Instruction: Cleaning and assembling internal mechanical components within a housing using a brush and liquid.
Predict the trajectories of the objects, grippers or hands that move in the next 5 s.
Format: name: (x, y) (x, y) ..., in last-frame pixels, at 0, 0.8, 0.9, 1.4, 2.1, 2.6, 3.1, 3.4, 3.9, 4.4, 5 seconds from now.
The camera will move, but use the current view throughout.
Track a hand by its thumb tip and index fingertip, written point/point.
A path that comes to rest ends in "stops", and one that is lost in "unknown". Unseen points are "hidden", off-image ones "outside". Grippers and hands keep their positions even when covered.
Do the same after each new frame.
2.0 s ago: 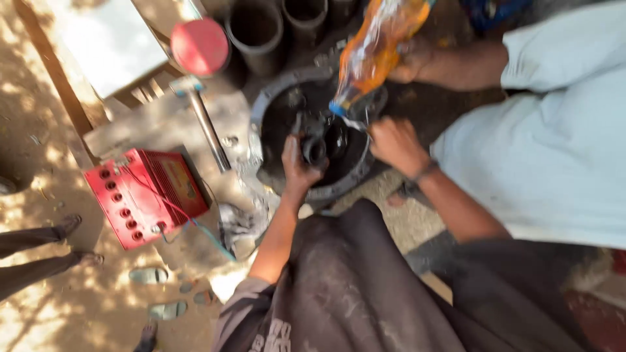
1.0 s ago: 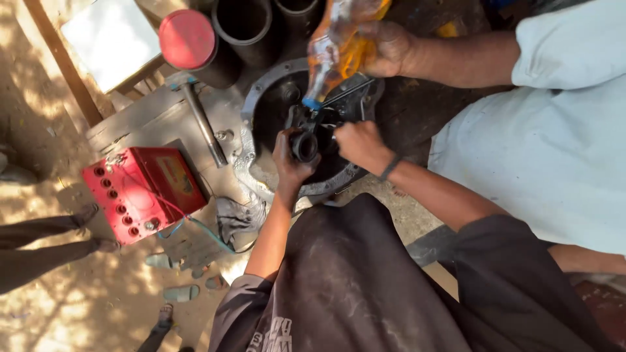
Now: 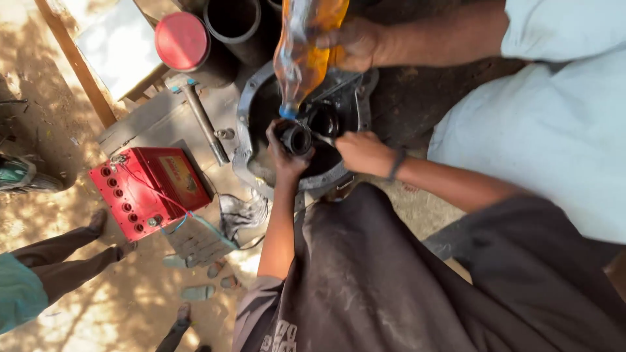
white toothbrush: (328, 141) (336, 148) (338, 141) (331, 147) (324, 144) (331, 151) (320, 159) (321, 161) (319, 156) (325, 157) (324, 145)
dark metal crankshaft assembly: (307, 129) (310, 136) (311, 140) (308, 135) (304, 147) (308, 140) (312, 143) (311, 144) (310, 143) (314, 139) (305, 147)
left hand: (312, 145)/(281, 122) (312, 149)/(298, 130) (314, 147)/(299, 130) (310, 147)/(296, 127) (311, 168)/(292, 137) (314, 157)/(295, 138) (313, 156)/(297, 136) (311, 155)/(296, 139) (310, 154)/(295, 140) (295, 152)/(296, 140) (295, 153)/(294, 139)
right hand: (349, 152)/(348, 150) (343, 152)/(348, 154) (341, 146)/(349, 149) (341, 148)/(351, 148) (335, 152)/(337, 148) (339, 153)/(346, 156) (328, 163)/(328, 174) (330, 162)/(329, 171) (321, 159)/(321, 166) (336, 159)/(336, 165) (329, 143)/(330, 147)

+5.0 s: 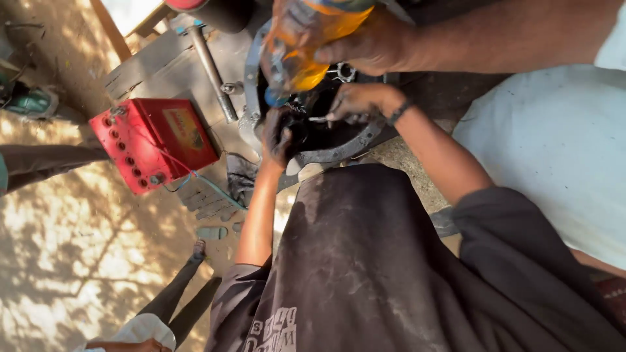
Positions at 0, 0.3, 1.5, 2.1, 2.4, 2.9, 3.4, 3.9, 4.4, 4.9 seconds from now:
white toothbrush: (325, 118) (330, 114) (354, 113) (351, 104) (363, 110) (350, 140) (316, 144) (316, 112) (315, 80) (313, 92)
dark metal crankshaft assembly: (302, 121) (303, 121) (315, 113) (308, 119) (304, 127) (308, 127) (328, 101) (311, 103) stops
left hand: (290, 130)/(291, 110) (290, 132)/(291, 108) (301, 135)/(295, 108) (306, 132)/(283, 112) (306, 135)/(284, 112) (314, 147)/(290, 117) (283, 123)/(293, 117) (291, 111)/(294, 111) (295, 106)/(298, 110) (299, 99)/(312, 103)
right hand: (331, 116)/(333, 120) (326, 114)/(320, 107) (376, 111)/(375, 109) (372, 123)/(365, 112) (382, 123)/(374, 109) (364, 153)/(368, 146) (331, 160)/(332, 149) (327, 101)/(332, 97) (336, 86)/(342, 75) (338, 105)/(336, 99)

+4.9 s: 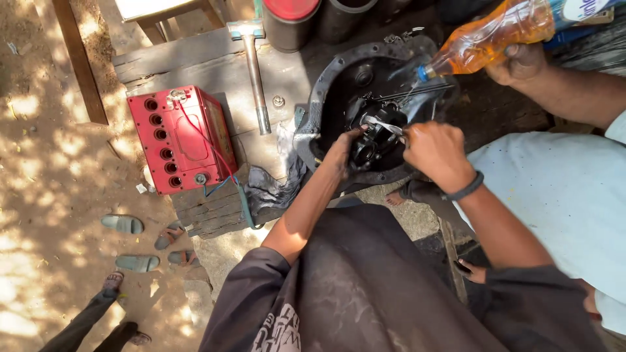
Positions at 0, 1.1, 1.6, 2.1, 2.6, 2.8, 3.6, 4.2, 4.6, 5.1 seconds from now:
white toothbrush: (391, 128) (395, 147) (413, 156) (396, 155) (423, 159) (426, 158) (419, 174) (408, 152) (389, 151) (389, 147)
dark metal crankshaft assembly: (374, 134) (377, 150) (375, 150) (374, 152) (379, 148) (384, 150) (383, 148) (380, 149) (374, 148) (370, 145)
left hand: (368, 129)/(371, 136) (367, 168)/(357, 147) (364, 165)/(352, 148) (364, 157)/(352, 141) (363, 159)/(361, 134) (365, 161)/(363, 136) (364, 163)/(361, 138) (372, 168)/(363, 146) (373, 165)/(360, 146) (375, 153)/(363, 146)
right hand: (413, 146)/(411, 140) (411, 161)/(405, 154) (432, 169)/(423, 159) (413, 166)/(409, 161) (439, 173)/(429, 164) (440, 173)/(438, 173) (423, 193)/(421, 196) (408, 173)/(406, 176) (394, 172)/(393, 174) (393, 169)/(393, 167)

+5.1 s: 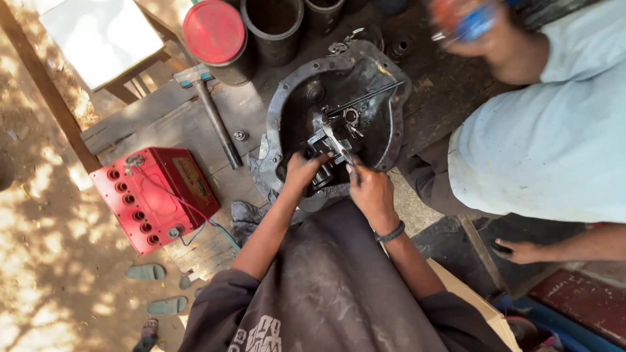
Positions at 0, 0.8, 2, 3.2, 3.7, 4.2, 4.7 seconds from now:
white toothbrush: (341, 150) (402, 154) (379, 143) (369, 137) (340, 145) (326, 149) (326, 142)
dark metal crankshaft assembly: (327, 152) (345, 134) (335, 153) (331, 136) (329, 160) (324, 163) (324, 162)
left hand: (332, 158)/(322, 154) (350, 159)/(344, 109) (334, 162)/(322, 138) (353, 160)/(346, 136) (351, 188)/(342, 167) (350, 182)/(345, 168) (351, 182)/(342, 164)
right hand: (351, 169)/(352, 167) (405, 174)/(405, 168) (398, 154)/(397, 153) (388, 152)/(389, 149) (362, 145)/(369, 143) (338, 136)/(342, 133) (341, 134)/(343, 130)

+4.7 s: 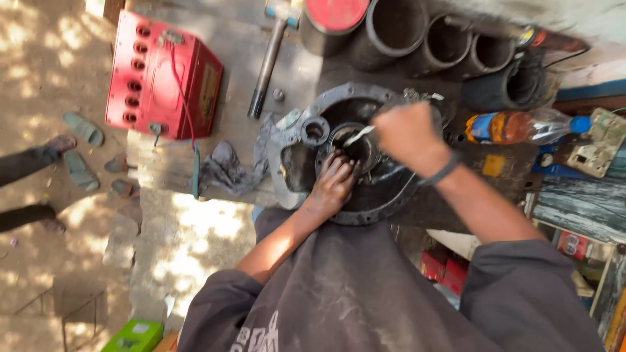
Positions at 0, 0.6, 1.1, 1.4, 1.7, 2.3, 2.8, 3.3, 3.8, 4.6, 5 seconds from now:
white toothbrush: (363, 133) (359, 135) (361, 128) (363, 123) (364, 119) (367, 117) (358, 121) (356, 121) (355, 118) (409, 142) (379, 152)
dark metal crankshaft assembly: (346, 148) (343, 146) (341, 135) (336, 134) (350, 139) (348, 140) (344, 139) (342, 136) (342, 135) (344, 133) (341, 140)
left hand: (352, 182)/(360, 162) (349, 182)/(358, 164) (355, 174)/(360, 159) (354, 176)/(358, 157) (357, 174)/(362, 156) (353, 174)/(359, 158) (351, 177)/(358, 156) (354, 175)/(359, 155) (352, 169)/(357, 152) (349, 162)/(356, 143) (348, 162)/(353, 148)
right hand: (381, 137)/(386, 136) (378, 132)/(379, 131) (362, 133)/(363, 133) (362, 133)/(364, 132) (386, 117)/(388, 111) (391, 115)/(395, 111) (380, 122)/(382, 116) (374, 119)/(377, 120) (371, 115)/(374, 117) (429, 147)/(434, 137) (393, 155)/(392, 154)

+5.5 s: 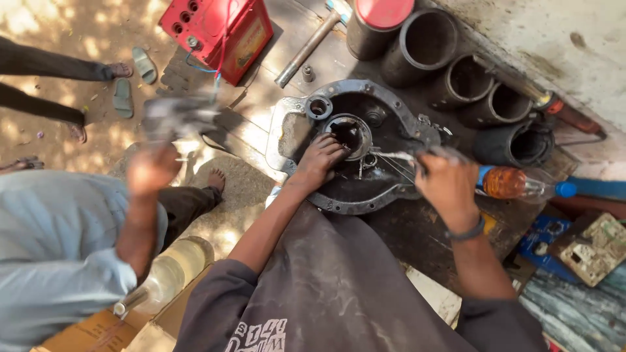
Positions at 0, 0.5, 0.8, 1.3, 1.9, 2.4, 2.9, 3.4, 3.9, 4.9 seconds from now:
white toothbrush: (401, 155) (367, 119) (356, 116) (354, 116) (349, 120) (350, 119) (366, 108) (355, 110) (359, 103) (373, 178)
dark metal crankshaft assembly: (343, 136) (338, 135) (335, 132) (338, 133) (334, 136) (333, 135) (336, 133) (337, 129) (336, 129) (330, 142)
left hand: (331, 174)/(345, 151) (332, 171)/(346, 148) (335, 162)/(345, 142) (336, 159)/(345, 144) (337, 158)/(345, 147) (336, 158)/(342, 144) (335, 157)/(342, 144) (336, 151)/(344, 140) (335, 153)/(343, 140) (331, 131)/(319, 132)
right hand: (416, 164)/(418, 155) (381, 121)/(387, 118) (372, 122)/(378, 118) (369, 114)/(374, 108) (369, 114)/(370, 108) (363, 120)/(367, 109) (380, 116)/(386, 110) (370, 116)/(373, 106) (376, 106)/(379, 100) (381, 185)/(382, 179)

